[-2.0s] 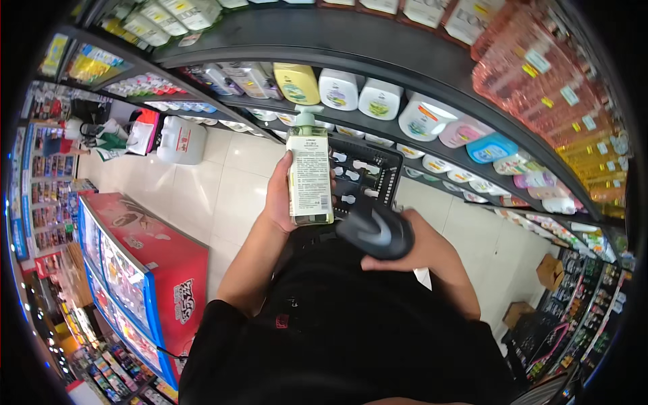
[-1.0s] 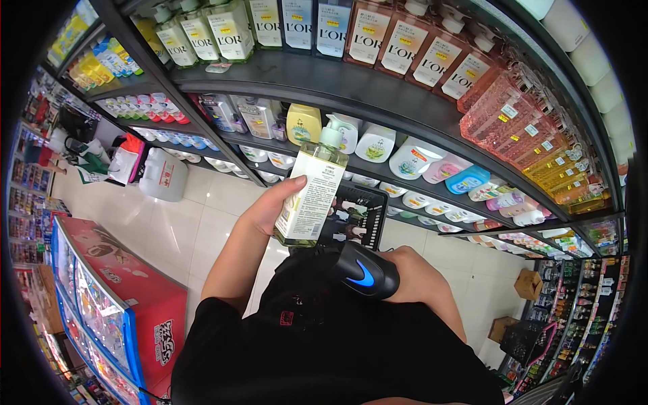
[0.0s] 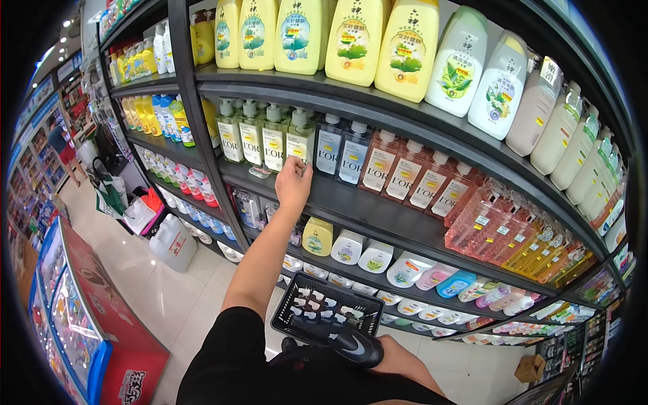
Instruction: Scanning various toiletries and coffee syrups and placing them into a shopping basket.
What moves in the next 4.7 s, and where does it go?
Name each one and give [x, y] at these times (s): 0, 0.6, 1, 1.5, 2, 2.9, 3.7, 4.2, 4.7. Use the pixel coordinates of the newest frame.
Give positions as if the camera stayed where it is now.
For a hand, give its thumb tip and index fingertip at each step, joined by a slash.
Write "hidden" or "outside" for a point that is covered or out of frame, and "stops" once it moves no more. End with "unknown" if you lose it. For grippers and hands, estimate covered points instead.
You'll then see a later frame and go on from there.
black barcode scanner: [355, 345] [400, 372] [406, 368] [415, 361] [403, 321] [396, 374] [367, 361] [354, 348] [335, 350]
blue L'Oreal pump bottle: hidden [335, 338] [335, 338] [336, 341] [397, 318] [366, 305] [329, 184] [329, 148] [329, 149]
left hand: [310, 165]/[300, 168] [301, 175]/[294, 176] [324, 343]/[323, 333] [337, 345]/[338, 338] [396, 321]/[395, 313] [349, 303]/[372, 293] [342, 198]/[305, 159] [337, 176]/[329, 177] [337, 179]/[332, 175]
right hand: [358, 365]/[357, 352] [387, 380]/[394, 380] outside [406, 370]/[413, 365] [381, 340]/[391, 312] [398, 388]/[397, 373] [365, 381]/[363, 361] [340, 369]/[345, 351] [324, 367]/[329, 354]

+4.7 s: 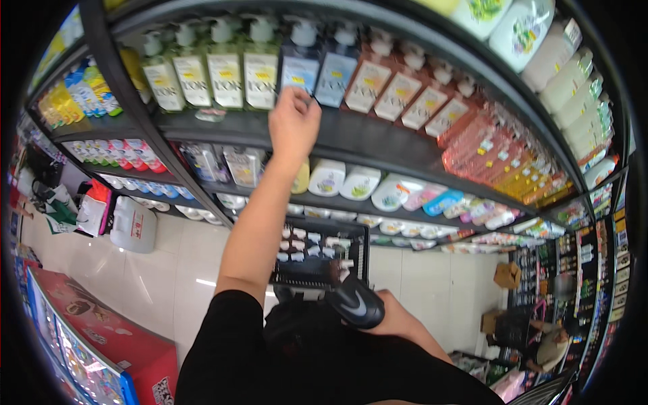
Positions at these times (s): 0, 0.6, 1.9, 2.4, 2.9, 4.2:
black barcode scanner: [355, 303] hidden [400, 252] [399, 233] [344, 319] [380, 291]
blue L'Oreal pump bottle: [300, 67] [296, 81] stops
green L'Oreal pump bottle: [344, 242] [344, 242] [379, 248] [354, 258] [290, 262] [335, 87]
left hand: [312, 103]/[305, 98] [338, 265]/[335, 259] [383, 252]/[379, 248] [354, 277]/[341, 233] [264, 243]/[307, 245] [350, 117]/[314, 79]
right hand: [351, 325]/[351, 309] [402, 352]/[406, 350] [385, 267]/[389, 248] [365, 246]/[376, 231] [351, 336]/[345, 314] [383, 314]/[376, 292]

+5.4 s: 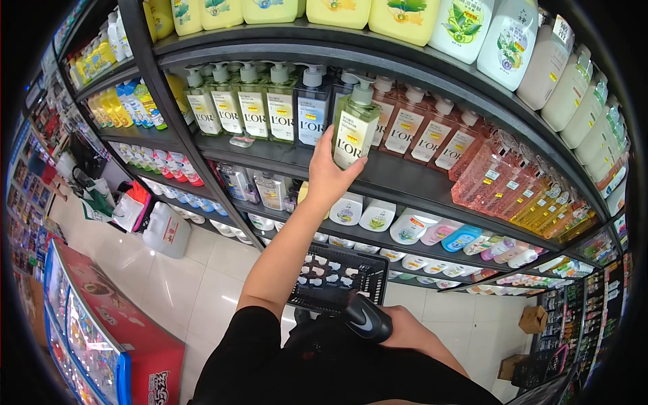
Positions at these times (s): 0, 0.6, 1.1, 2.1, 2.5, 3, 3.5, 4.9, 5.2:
black barcode scanner: [368, 319] [340, 327] [315, 331] [353, 344] [358, 355] [366, 358] [377, 349] [334, 309] [350, 303]
green L'Oreal pump bottle: [354, 129] [363, 127] [362, 123] [235, 117] [221, 110] [219, 114] [215, 109] stops
left hand: [360, 159]/[331, 125] [373, 163]/[344, 123] [372, 158]/[346, 120] [257, 138]/[224, 112] [234, 128]/[203, 113] [229, 128]/[195, 114] [282, 268]/[282, 262] [290, 71]/[280, 56] [273, 77]/[269, 65]
right hand: [368, 337]/[366, 318] [340, 344]/[338, 321] [320, 349]/[317, 325] [352, 362]/[349, 334] [360, 372]/[357, 349] [369, 373]/[366, 350] [373, 363]/[373, 347] [328, 326]/[333, 301] [343, 320]/[347, 298]

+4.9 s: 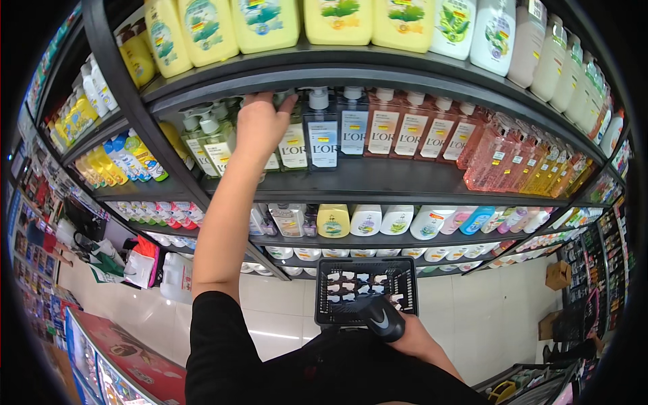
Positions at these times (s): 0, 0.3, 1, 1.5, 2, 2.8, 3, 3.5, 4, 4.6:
black barcode scanner: [383, 319] [395, 309] [397, 300] [386, 313] [378, 321] [391, 311] [396, 308] [397, 307] [385, 311] [389, 307]
green L'Oreal pump bottle: [293, 140] [287, 142] [268, 139] [254, 144] [252, 150] stops
blue L'Oreal pump bottle: [322, 135] [322, 135] [322, 135] [322, 135] [322, 135] [322, 135] [322, 135] [322, 135] [325, 130] [299, 133]
left hand: [291, 98]/[276, 85] [277, 108]/[269, 96] [282, 145]/[260, 122] [276, 164]/[261, 155] [293, 177]/[288, 164] [289, 80]/[291, 87] [288, 86]/[287, 93] [320, 170]/[299, 145] [342, 159]/[296, 131] [321, 158]/[318, 146]
right hand: [381, 337]/[379, 312] [393, 327]/[391, 305] [396, 319]/[393, 300] [378, 332]/[382, 317] [371, 340]/[374, 322] [387, 332]/[388, 313] [392, 328]/[392, 310] [391, 329]/[391, 310] [379, 331]/[381, 312] [383, 329]/[385, 311]

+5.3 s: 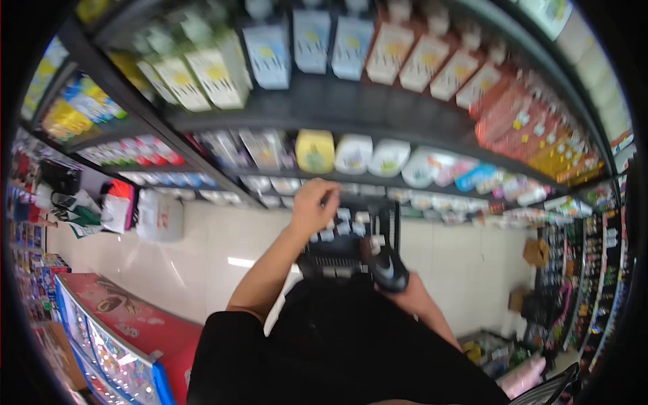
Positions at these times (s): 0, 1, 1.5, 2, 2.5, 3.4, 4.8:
black barcode scanner: [389, 269] [423, 269] [379, 238] [402, 219] [375, 285] [414, 297] [402, 272]
blue L'Oreal pump bottle: hidden [315, 242] [348, 239] [355, 241] [310, 256] [401, 237] [303, 39]
left hand: [332, 192]/[333, 188] [314, 251]/[310, 246] [345, 223]/[342, 211] [368, 253]/[346, 205] [289, 227]/[358, 222] [356, 218]/[413, 201] [320, 63]/[271, 37]
right hand: [379, 290]/[382, 273] [418, 286]/[418, 272] [355, 261]/[362, 226] [367, 234]/[381, 215] [363, 295]/[358, 268] [425, 306]/[418, 289] [403, 292]/[398, 272]

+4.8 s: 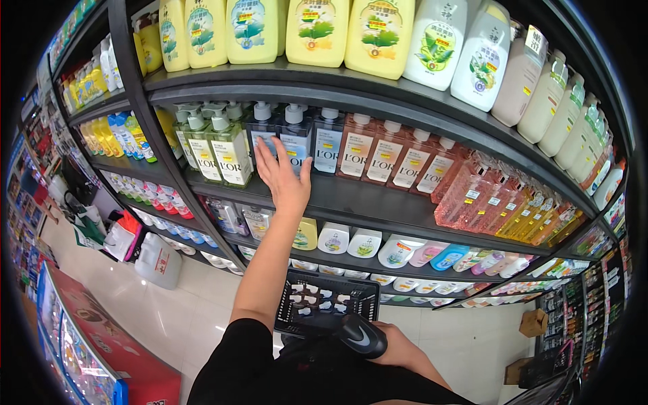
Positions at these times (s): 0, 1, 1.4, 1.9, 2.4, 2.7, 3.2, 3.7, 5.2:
black barcode scanner: [361, 336] [405, 354] [417, 354] [394, 340] [365, 308] [356, 306] [344, 322] [363, 335] [410, 342]
blue L'Oreal pump bottle: [295, 142] [296, 162] stops
blue L'Oreal pump bottle: [311, 303] [311, 303] [312, 309] [316, 308] [353, 290] [321, 283] [270, 279] [291, 298] [424, 290]
left hand: [309, 161]/[274, 137] [337, 333]/[336, 326] [308, 323]/[306, 312] [308, 316]/[303, 309] [316, 283]/[315, 278] [298, 278]/[298, 269] [319, 310]/[311, 291] [330, 324]/[329, 299] [395, 323]/[363, 287]
right hand: [361, 353]/[358, 336] [401, 365]/[399, 347] [414, 367]/[411, 351] [387, 354]/[389, 338] [343, 336]/[348, 300] [330, 323]/[339, 305] [317, 336]/[330, 319] [335, 348]/[348, 326] [404, 359]/[401, 331]

